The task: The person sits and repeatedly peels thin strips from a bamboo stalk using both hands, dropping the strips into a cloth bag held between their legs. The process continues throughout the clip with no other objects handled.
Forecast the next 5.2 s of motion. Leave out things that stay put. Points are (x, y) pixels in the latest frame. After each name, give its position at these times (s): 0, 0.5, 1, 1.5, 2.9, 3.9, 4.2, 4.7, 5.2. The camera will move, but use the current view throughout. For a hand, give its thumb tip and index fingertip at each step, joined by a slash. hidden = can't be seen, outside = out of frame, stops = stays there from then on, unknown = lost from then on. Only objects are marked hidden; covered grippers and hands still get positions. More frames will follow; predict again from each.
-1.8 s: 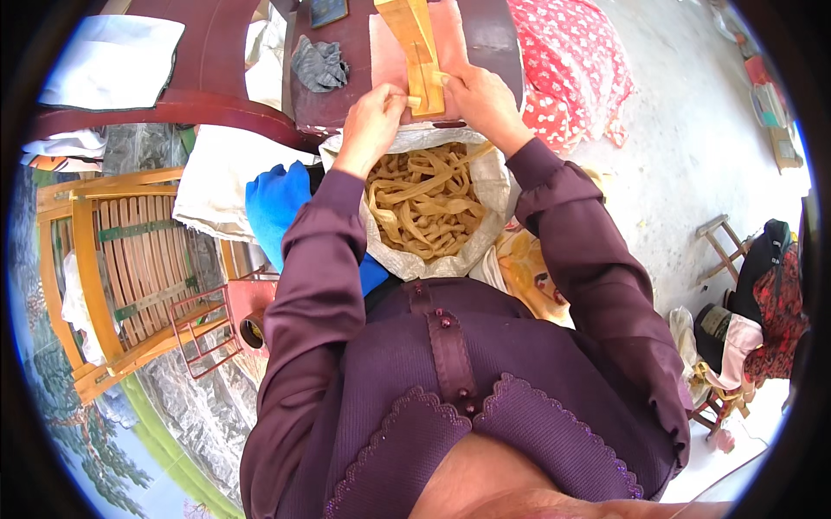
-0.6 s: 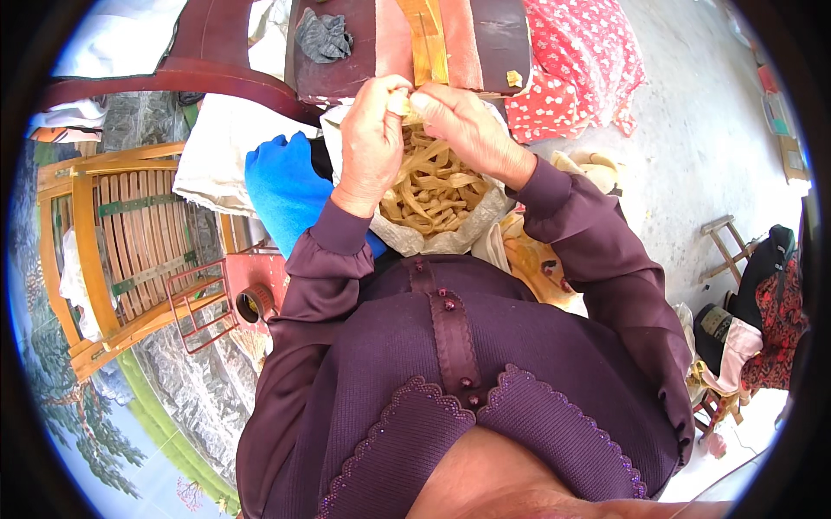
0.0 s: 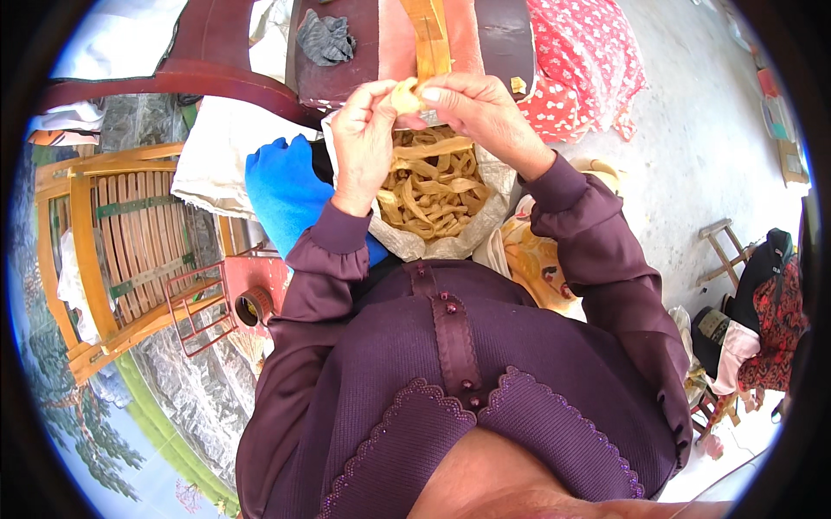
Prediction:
long pale yellow strip: (406, 96) (441, 86) (422, 108) (406, 109) (393, 143) (401, 106) (414, 99) (436, 91) (420, 106)
left hand: (399, 95)/(402, 83) (417, 89)/(418, 80) (418, 124)/(419, 93) (398, 105)/(396, 95) (403, 118)/(422, 113) (401, 103)/(409, 104) (411, 104)/(423, 95) (427, 94)/(429, 81) (416, 124)/(410, 87)
right hand: (429, 94)/(413, 95) (459, 63)/(454, 70) (429, 102)/(431, 108) (413, 120)/(420, 130) (402, 149)/(402, 142) (415, 122)/(418, 113) (432, 95)/(424, 101) (451, 67)/(452, 85) (428, 98)/(436, 104)

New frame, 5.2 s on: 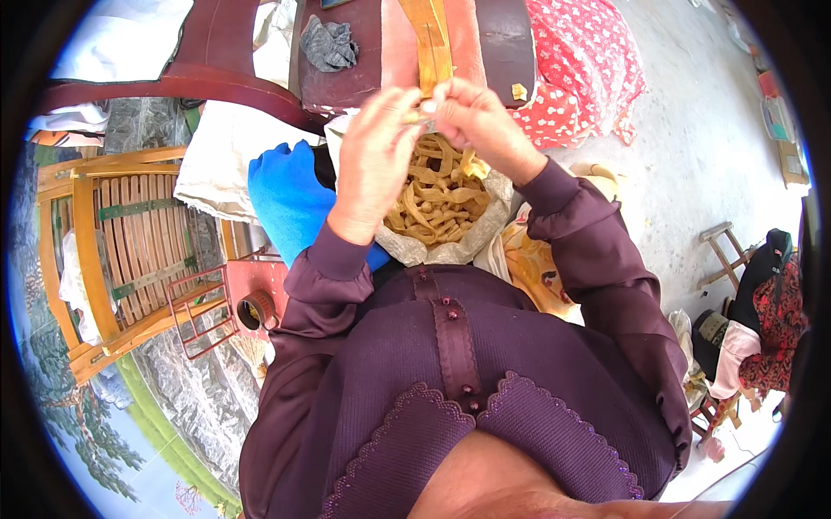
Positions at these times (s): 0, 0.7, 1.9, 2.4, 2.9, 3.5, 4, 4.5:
long pale yellow strip: (422, 113) (418, 75) (396, 149) (429, 123) (410, 114) (426, 96) (455, 99) (419, 126)
left hand: (418, 130)/(412, 94) (409, 80)/(415, 76) (408, 133)/(425, 123) (408, 134)/(423, 123) (412, 111)/(415, 103) (422, 103)/(420, 89) (426, 112)/(426, 105) (405, 133)/(415, 107)
right hand: (429, 105)/(438, 111) (437, 78)/(436, 84) (407, 159)/(409, 152) (430, 106)/(420, 116) (420, 128)/(429, 117) (438, 86)/(434, 96) (485, 45)/(474, 72) (414, 132)/(423, 143)

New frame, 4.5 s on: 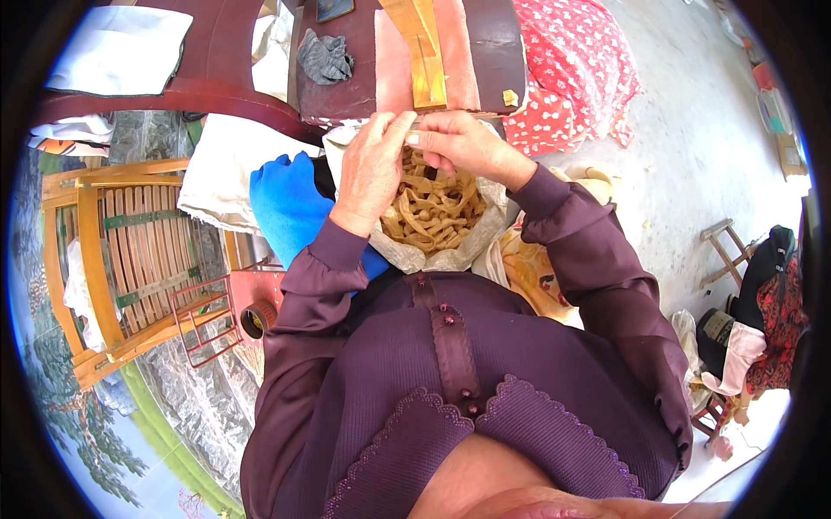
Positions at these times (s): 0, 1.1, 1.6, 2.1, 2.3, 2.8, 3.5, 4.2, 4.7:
long pale yellow strip: (414, 135) (426, 81) (388, 175) (424, 138) (424, 120) (402, 130) (414, 109) (412, 127) (398, 130)
left hand: (401, 142)/(410, 116) (406, 80)/(402, 78) (399, 139)/(424, 134) (423, 143)/(442, 145) (405, 140)/(419, 131) (401, 125)/(405, 117) (401, 116)/(401, 100) (395, 126)/(386, 103) (389, 127)/(390, 114)
right hand: (410, 141)/(419, 152) (442, 67)/(447, 75) (397, 180)/(389, 165) (423, 123)/(430, 134) (430, 110)/(424, 121) (415, 139)/(420, 137) (432, 99)/(425, 104) (427, 112)/(435, 116) (405, 136)/(411, 151)

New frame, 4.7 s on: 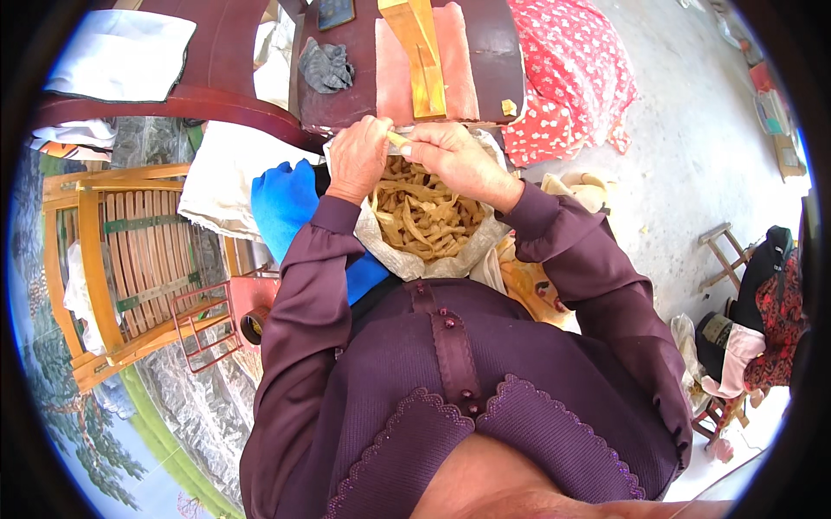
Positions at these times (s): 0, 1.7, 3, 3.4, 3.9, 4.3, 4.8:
long pale yellow strip: (397, 140) (422, 113) (408, 157) (410, 145) (420, 126) (427, 118) (404, 154)
left hand: (388, 136)/(390, 124) (440, 178)/(472, 197) (399, 139)/(402, 133) (404, 144)/(414, 131) (413, 134)/(415, 125) (396, 140)/(389, 116) (398, 150)/(396, 141)
right hand: (404, 146)/(410, 161) (433, 137)/(424, 133) (415, 148)/(416, 160) (423, 146)/(412, 145) (438, 111)/(431, 123) (455, 95)/(457, 107) (407, 159)/(420, 172)

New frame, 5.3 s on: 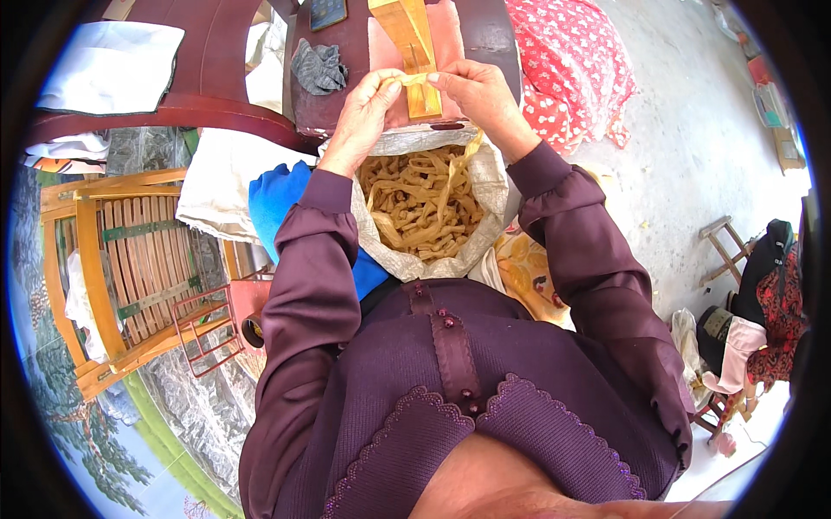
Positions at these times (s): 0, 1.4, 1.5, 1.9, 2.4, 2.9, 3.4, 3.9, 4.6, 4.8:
long pale yellow strip: (415, 79) (423, 152) (426, 145) (408, 147) (403, 133) (417, 122) (401, 139) (395, 144) (412, 68) (415, 71)
left hand: (398, 83)/(405, 81) (431, 160)/(440, 168) (415, 152)/(419, 149) (400, 134)/(403, 126) (395, 123)/(393, 111) (417, 131)/(402, 108) (399, 149)/(393, 119) (392, 139)/(391, 123) (391, 66)/(396, 70) (398, 70)/(398, 72)
right hand: (430, 75)/(430, 83) (422, 127)/(421, 130) (427, 118)/(422, 126) (411, 141)/(404, 146) (419, 127)/(411, 140) (433, 100)/(425, 118) (419, 125)/(426, 129) (399, 151)/(403, 163) (428, 64)/(432, 77) (430, 65)/(435, 75)

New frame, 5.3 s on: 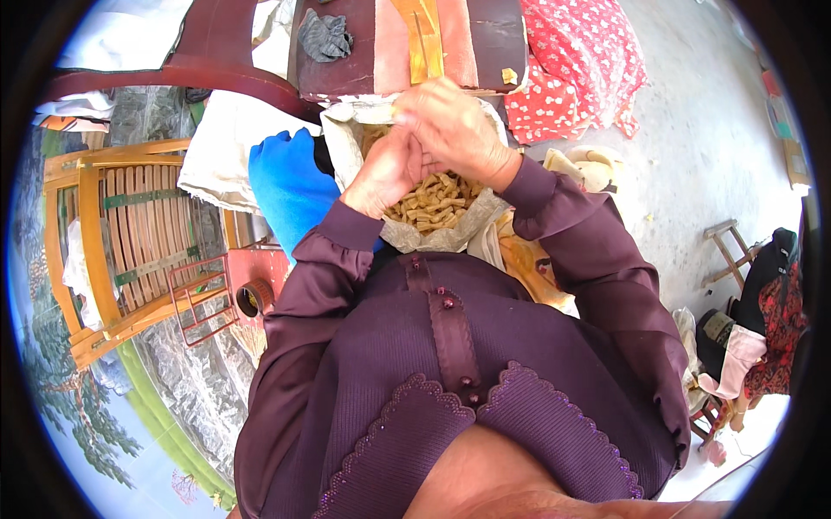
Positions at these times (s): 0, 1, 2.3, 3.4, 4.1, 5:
long pale yellow strip: (399, 115) (410, 98) (414, 74) (418, 40) (441, 114) (460, 101)
left hand: (409, 110)/(435, 114) (405, 87)/(404, 78) (391, 88)/(384, 63) (400, 45)/(404, 43) (431, 126)/(423, 93) (436, 150)/(419, 116)
right hand: (406, 120)/(401, 105) (414, 85)/(411, 95) (444, 58)/(443, 68) (436, 35)/(440, 49) (430, 53)/(432, 72) (528, 18)/(519, 34)

